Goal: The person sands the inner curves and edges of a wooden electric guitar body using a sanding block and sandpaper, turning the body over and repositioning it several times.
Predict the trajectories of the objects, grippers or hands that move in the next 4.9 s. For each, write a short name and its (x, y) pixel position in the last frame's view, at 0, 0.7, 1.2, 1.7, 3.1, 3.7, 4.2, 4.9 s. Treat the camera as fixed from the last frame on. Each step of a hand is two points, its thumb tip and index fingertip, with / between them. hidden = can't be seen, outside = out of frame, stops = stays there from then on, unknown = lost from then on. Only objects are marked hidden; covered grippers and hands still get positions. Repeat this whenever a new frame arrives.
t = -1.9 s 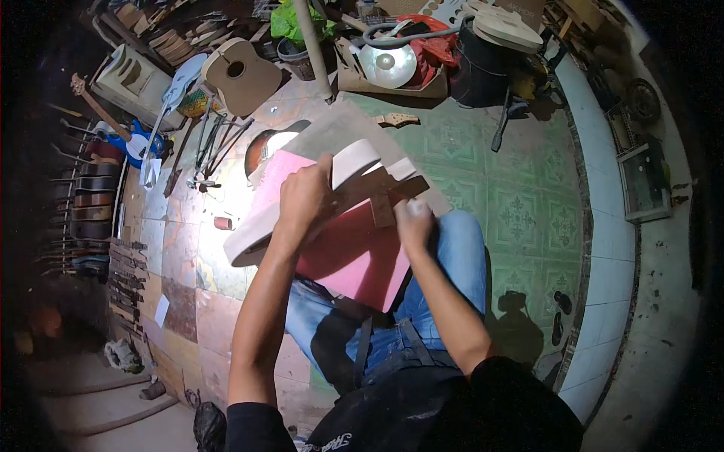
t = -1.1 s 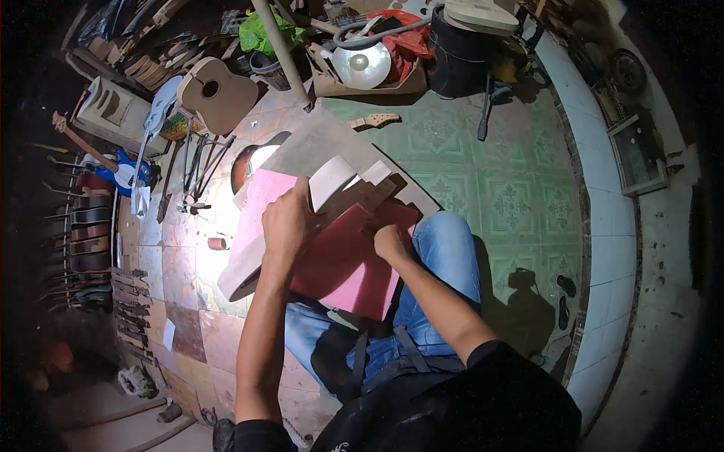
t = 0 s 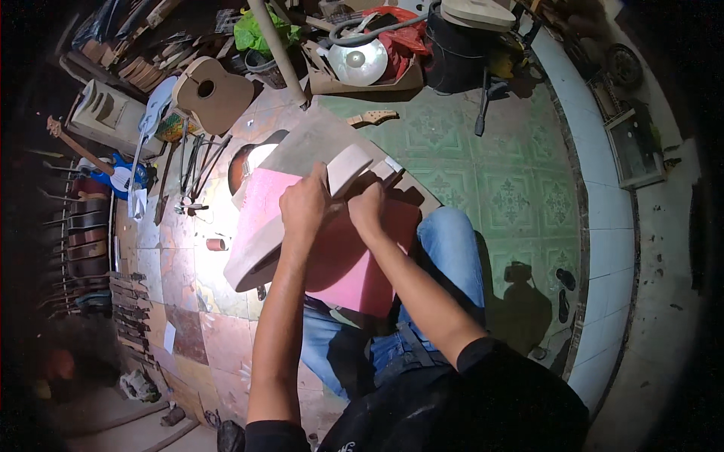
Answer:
folded piece of sandpaper: (371, 186) (390, 174) (391, 165) (393, 160) (388, 166) (377, 184) (381, 175) (381, 160)
left hand: (332, 197)/(318, 178) (323, 181)/(320, 178) (323, 182)/(318, 178) (323, 183)/(320, 179) (321, 181)/(318, 177) (317, 183)/(313, 181) (322, 183)/(318, 179) (327, 186)/(318, 181)
right hand: (361, 188)/(361, 179) (365, 182)/(371, 173) (369, 179)/(372, 170) (376, 171)/(378, 164) (373, 180)/(375, 172) (362, 189)/(367, 181) (365, 184)/(369, 174) (372, 169)/(379, 165)

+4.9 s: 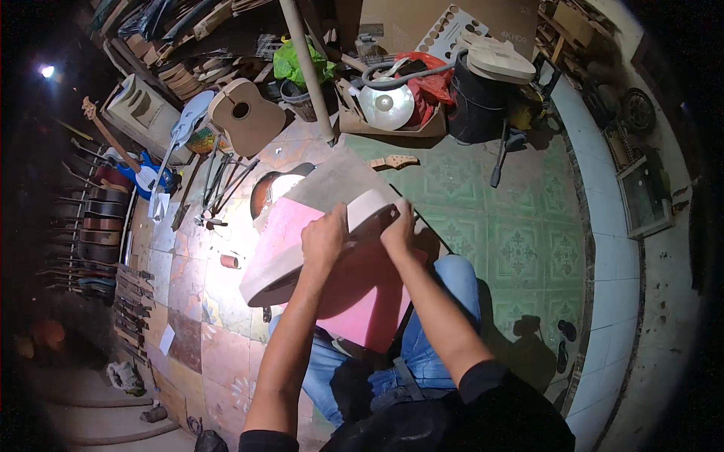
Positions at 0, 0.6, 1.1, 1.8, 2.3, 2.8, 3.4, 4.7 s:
unfinished wooden electric guitar body: (322, 246) (363, 240) (336, 267) (323, 287) (314, 294) (290, 312) (289, 314) (328, 284)
folded piece of sandpaper: (399, 207) (460, 211) (432, 236) (418, 269) (407, 283) (359, 330) (361, 331) (348, 339)
left hand: (348, 225)/(340, 219) (328, 265)/(299, 220) (299, 263)/(253, 265) (265, 277)/(241, 275) (266, 290)/(239, 290) (259, 314)/(230, 317) (252, 316)/(228, 321) (288, 334)/(280, 332)
right hand: (390, 214)/(397, 211) (444, 208)/(446, 182) (394, 248)/(405, 229) (378, 281)/(395, 258) (365, 296)/(381, 270) (323, 340)/(339, 307) (325, 342)/(339, 308) (352, 345)/(344, 323)

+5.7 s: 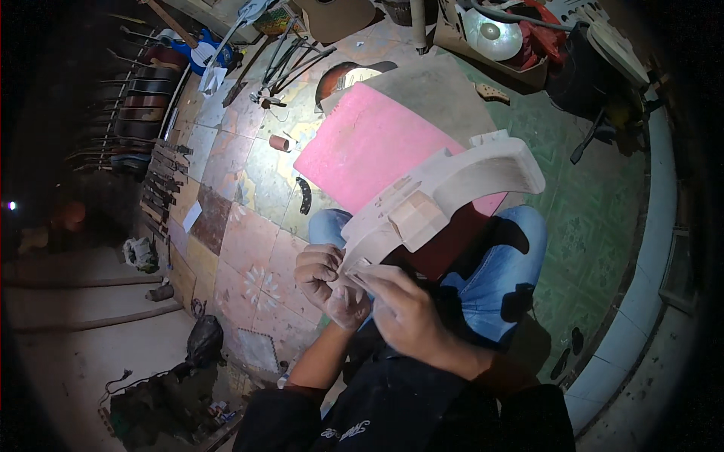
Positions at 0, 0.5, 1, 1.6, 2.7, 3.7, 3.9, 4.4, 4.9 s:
unfinished wooden electric guitar body: (424, 203) (418, 200) (409, 197) (425, 197) (398, 189) (420, 197) stops
folded piece of sandpaper: (364, 282) (361, 272) (358, 261) (362, 247) (354, 260) (368, 239) (369, 240) (367, 253) (367, 256)
left hand: (343, 286)/(328, 273) (340, 278)/(322, 264) (327, 266)/(318, 251) (348, 269)/(329, 256) (309, 248)/(304, 237) (331, 263)/(318, 249) stops
right hand: (381, 292)/(363, 267) (380, 294)/(357, 269) (377, 282)/(356, 258) (381, 280)/(360, 252) (365, 278)/(348, 254) (378, 278)/(357, 246) stops

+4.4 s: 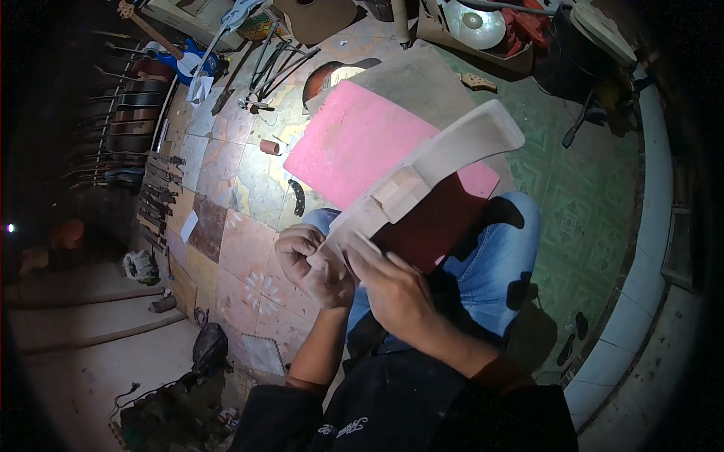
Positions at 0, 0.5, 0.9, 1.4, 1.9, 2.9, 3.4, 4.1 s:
left hand: (320, 260)/(308, 248) (321, 261)/(310, 248) (323, 265)/(311, 252) (335, 271)/(319, 258) (328, 262)/(315, 251) (321, 249)/(308, 238) (323, 250)/(311, 243) (325, 251)/(314, 243)
right hand: (371, 275)/(350, 245) (368, 273)/(347, 244) (384, 279)/(360, 248) (379, 286)/(356, 250) (376, 284)/(356, 246) (377, 270)/(356, 232) stops

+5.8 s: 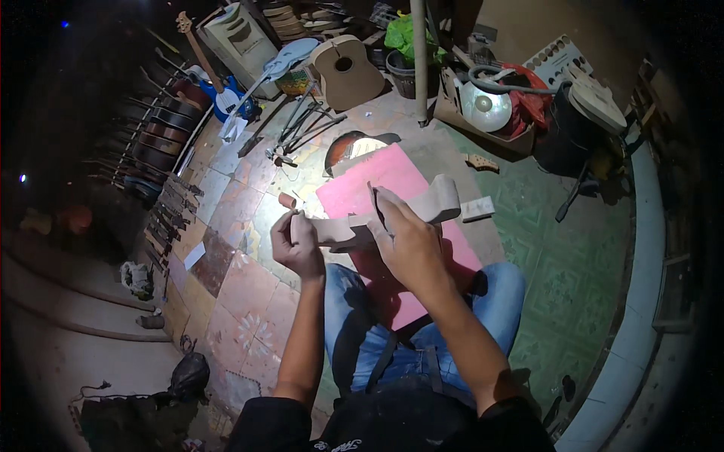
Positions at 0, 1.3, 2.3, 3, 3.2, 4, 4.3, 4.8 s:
unfinished wooden electric guitar body: (371, 226) (369, 221) (416, 198) (409, 197) (406, 199) (415, 210) (431, 214) (426, 214)
folded piece of sandpaper: (374, 203) (387, 190) (414, 204) (401, 207) (393, 208) (416, 216) (416, 218) (407, 231)
left hand: (303, 220)/(292, 213) (324, 215)/(317, 207) (383, 181)/(384, 186) (374, 185)/(371, 185) (369, 189)/(366, 185) (366, 206)/(382, 204) (398, 209)/(420, 211) (393, 214)/(410, 214)
right hand: (376, 224)/(381, 195) (390, 202)/(393, 179) (421, 225)/(405, 196) (412, 238)/(398, 191) (396, 252)/(387, 201) (432, 254)/(411, 207) (446, 250)/(416, 207) (443, 265)/(411, 228)

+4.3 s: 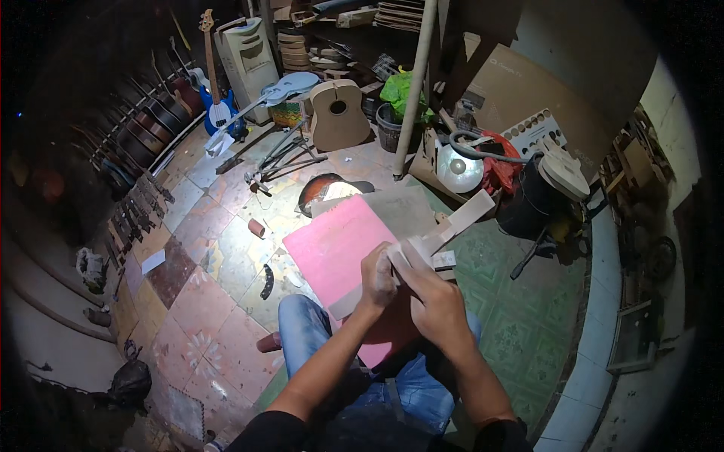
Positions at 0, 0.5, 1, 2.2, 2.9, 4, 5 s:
unfinished wooden electric guitar body: (409, 258) (404, 258) (406, 266) (405, 259) (408, 257) (402, 256) (401, 245)
folded piece of sandpaper: (402, 258) (392, 268) (400, 280) (393, 280) (377, 265) (369, 253) (379, 264)
left hand: (384, 249)/(399, 254) (376, 254)/(389, 256) (382, 262)/(389, 270) (380, 263)/(383, 255) (365, 255)/(377, 260) (366, 258)/(362, 258) (374, 237)/(367, 238)
right hand: (423, 287)/(404, 248) (419, 299)/(396, 265) (414, 311)/(397, 270) (397, 300)/(385, 260) (397, 297)/(376, 259) (389, 289)/(370, 257) (386, 285)/(374, 255)

